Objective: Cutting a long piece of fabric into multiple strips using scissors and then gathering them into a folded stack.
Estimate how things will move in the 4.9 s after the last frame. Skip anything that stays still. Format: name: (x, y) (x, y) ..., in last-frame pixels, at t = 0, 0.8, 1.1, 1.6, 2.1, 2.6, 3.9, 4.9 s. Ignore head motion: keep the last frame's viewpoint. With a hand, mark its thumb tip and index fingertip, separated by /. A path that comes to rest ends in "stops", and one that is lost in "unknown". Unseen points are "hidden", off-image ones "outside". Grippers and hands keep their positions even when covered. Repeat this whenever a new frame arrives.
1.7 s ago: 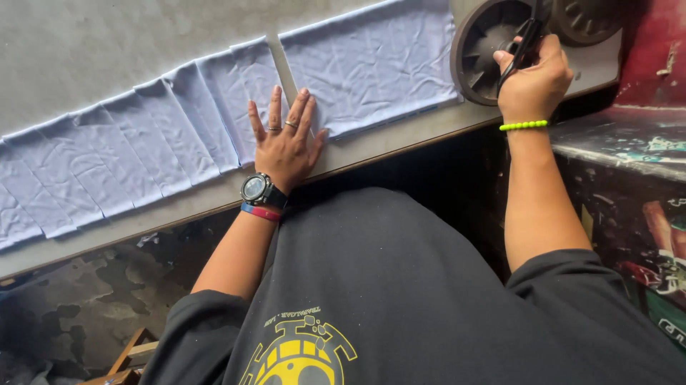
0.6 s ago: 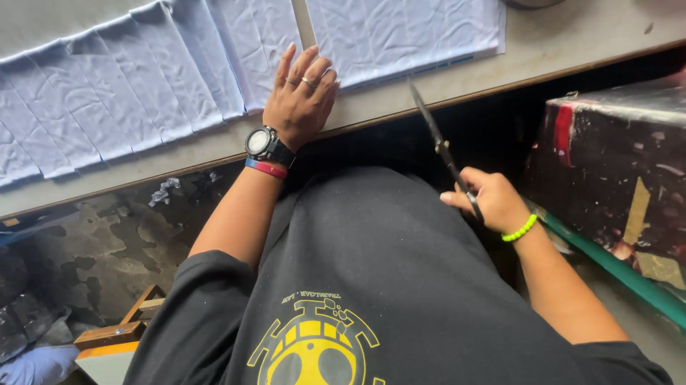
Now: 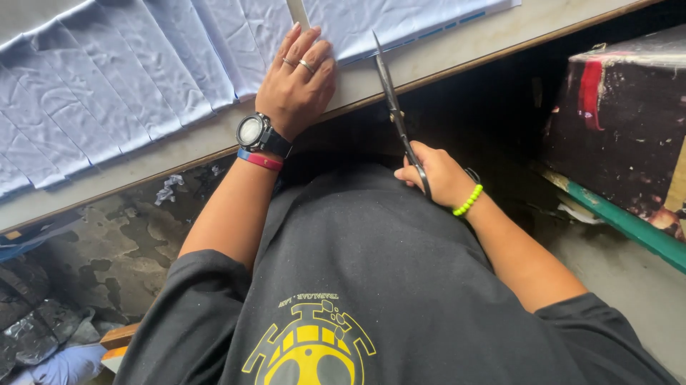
black-handled scissors: (397, 115) (373, 100) (373, 100) (367, 73) (363, 56) (358, 41) outside (413, 95)
left hand: (327, 65)/(331, 63) (322, 64)/(326, 67) (320, 62)/(325, 67) (323, 63)/(327, 65) (324, 62)/(325, 65) (323, 61)/(326, 63) (331, 64)/(326, 60) (363, 47)/(373, 44)
right hand: (398, 174)/(409, 173) (371, 157)/(381, 159) (376, 157)/(384, 164) (369, 133)/(380, 139) (366, 121)/(375, 127) (363, 108)/(371, 118) (355, 65)/(362, 78) (410, 154)/(422, 158)

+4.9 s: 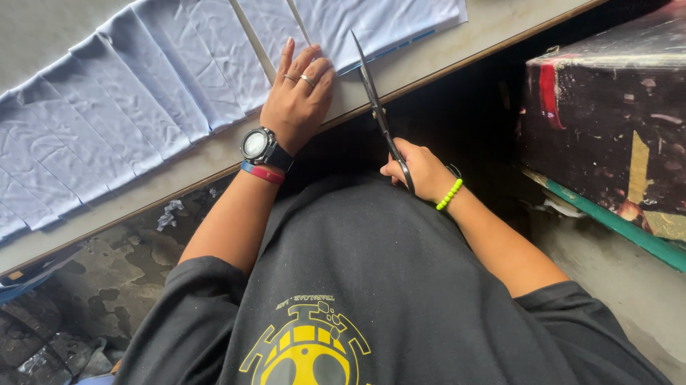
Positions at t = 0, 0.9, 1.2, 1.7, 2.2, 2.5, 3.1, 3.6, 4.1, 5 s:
black-handled scissors: (379, 112) (378, 111) (379, 110) (371, 88) (360, 57) (360, 53) (351, 30) (343, 8) (435, 101) (413, 93)
left hand: (323, 74)/(333, 71) (321, 74)/(330, 73) (321, 75)/(330, 76) (323, 75)/(329, 77) (323, 74)/(329, 74) (323, 73)/(329, 74) (327, 73)/(328, 68) (329, 74)/(329, 70) (360, 67)/(358, 61) (360, 56)/(369, 51)
right hand: (383, 168)/(395, 170) (385, 167)/(395, 172) (384, 168)/(397, 176) (380, 147)/(390, 153) (368, 119)/(377, 127) (369, 118)/(379, 126) (354, 97)/(371, 108) (349, 77)/(361, 88) (438, 159)/(449, 169) (415, 153)/(427, 155)

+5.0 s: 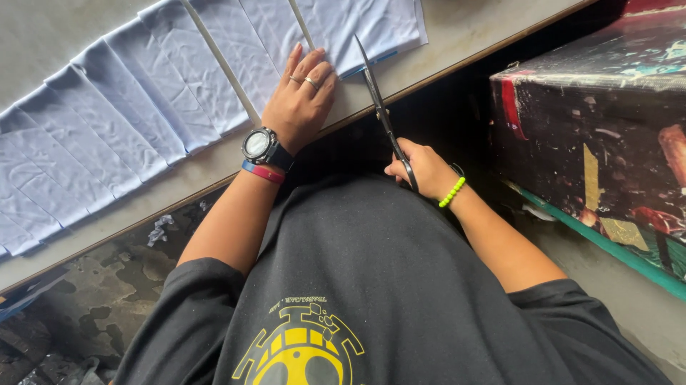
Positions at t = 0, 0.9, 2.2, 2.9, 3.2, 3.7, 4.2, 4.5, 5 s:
black-handled scissors: (382, 111) (377, 98) (355, 37) (347, 14) (346, 11) outside (452, 10) (446, 56) (437, 124)
left hand: (325, 80)/(334, 75) (328, 79)/(334, 81) (331, 79)/(334, 74) (333, 80)/(335, 72) (334, 83)/(334, 77) (368, 49)/outside (363, 55)/(345, 10) (359, 62)/(345, 12) (353, 70)/(356, 62)
right hand: (387, 168)/(398, 170) (381, 153)/(392, 160) (357, 100)/(373, 112) (352, 80)/(362, 91) (352, 79)/(363, 90) outside outside outside (423, 177)/(444, 183)

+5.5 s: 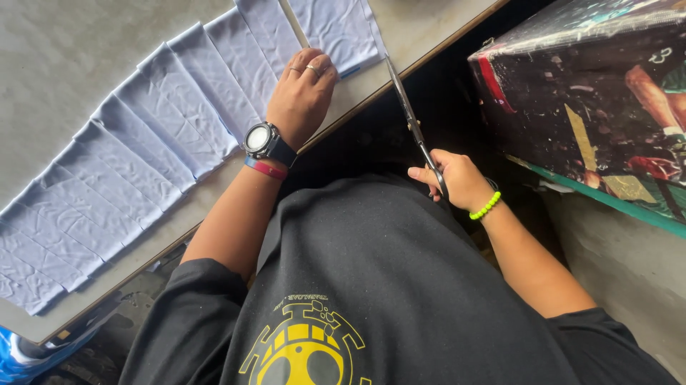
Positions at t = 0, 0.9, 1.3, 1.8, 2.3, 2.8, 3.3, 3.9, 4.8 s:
black-handled scissors: (415, 126) (375, 108) (374, 105) (362, 82) (356, 76) (347, 53) (337, 24) (333, 17) outside
long pale lavender fabric piece: (339, 30) (339, 30) (339, 30) (339, 30) (339, 30) (339, 30) (339, 30) (339, 30) outside
left hand: (323, 76)/(333, 73) (325, 79)/(337, 74) (320, 79)/(335, 74) (323, 81)/(335, 73) (321, 82)/(334, 76) (321, 80)/(333, 76) (330, 77)/(330, 73) (328, 77)/(331, 73) (351, 35)/(360, 26)
right hand: (410, 174)/(429, 181) (384, 162)/(396, 165) (386, 158)/(395, 165) (373, 134)/(383, 140) (374, 133)/(382, 141) (367, 114)/(372, 121) (349, 90)/(362, 98) (344, 84)/(355, 92) outside

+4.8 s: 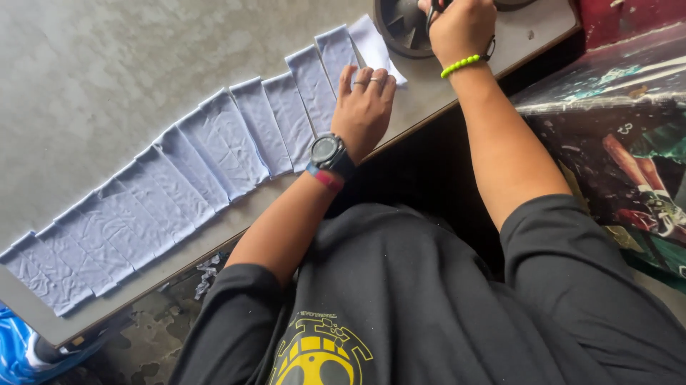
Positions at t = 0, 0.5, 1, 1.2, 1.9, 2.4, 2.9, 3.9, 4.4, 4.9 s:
black-handled scissors: (434, 11) outside outside outside stops
round ribbed metal weight: (409, 21) (423, 7) outside stops
long pale lavender fabric piece: (374, 49) (256, 271) hidden hidden hidden hidden hidden hidden hidden hidden
stack of pale lavender fabric strips: (340, 56) (340, 56) (340, 56) (334, 86) (338, 79) (304, 91) (278, 133) (231, 150) (213, 177) (187, 206)
left hand: (379, 90)/(386, 83) (240, 284)/(238, 287) (306, 224)/(306, 218) (352, 148)/(353, 146) (360, 118)/(360, 120) (337, 131)/(338, 135) (317, 140)/(284, 111) (270, 171)/(245, 156) (252, 189)/(227, 179) (227, 201)/(194, 197)

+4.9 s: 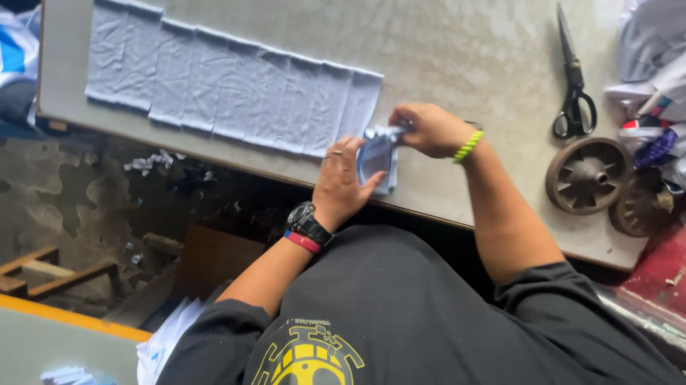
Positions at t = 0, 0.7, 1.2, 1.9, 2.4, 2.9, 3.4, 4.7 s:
stack of pale lavender fabric strips: (377, 156) (359, 135) (368, 131) (321, 118) (288, 111) (250, 104) (208, 94) (164, 101)
left hand: (383, 173)/(362, 145) (351, 172)/(344, 155) (374, 156)/(368, 140) (317, 152)/(306, 142) (288, 149)/(283, 136) (254, 135)/(246, 124) (220, 124)/(214, 109) (180, 124)/(184, 92)
right hand: (401, 134)/(392, 123) (383, 106)/(377, 97) (391, 102)/(376, 70) (343, 91)/(339, 66) (304, 91)/(302, 58) (268, 87)/(265, 50) (234, 79)/(214, 42) (196, 112)/(176, 76)

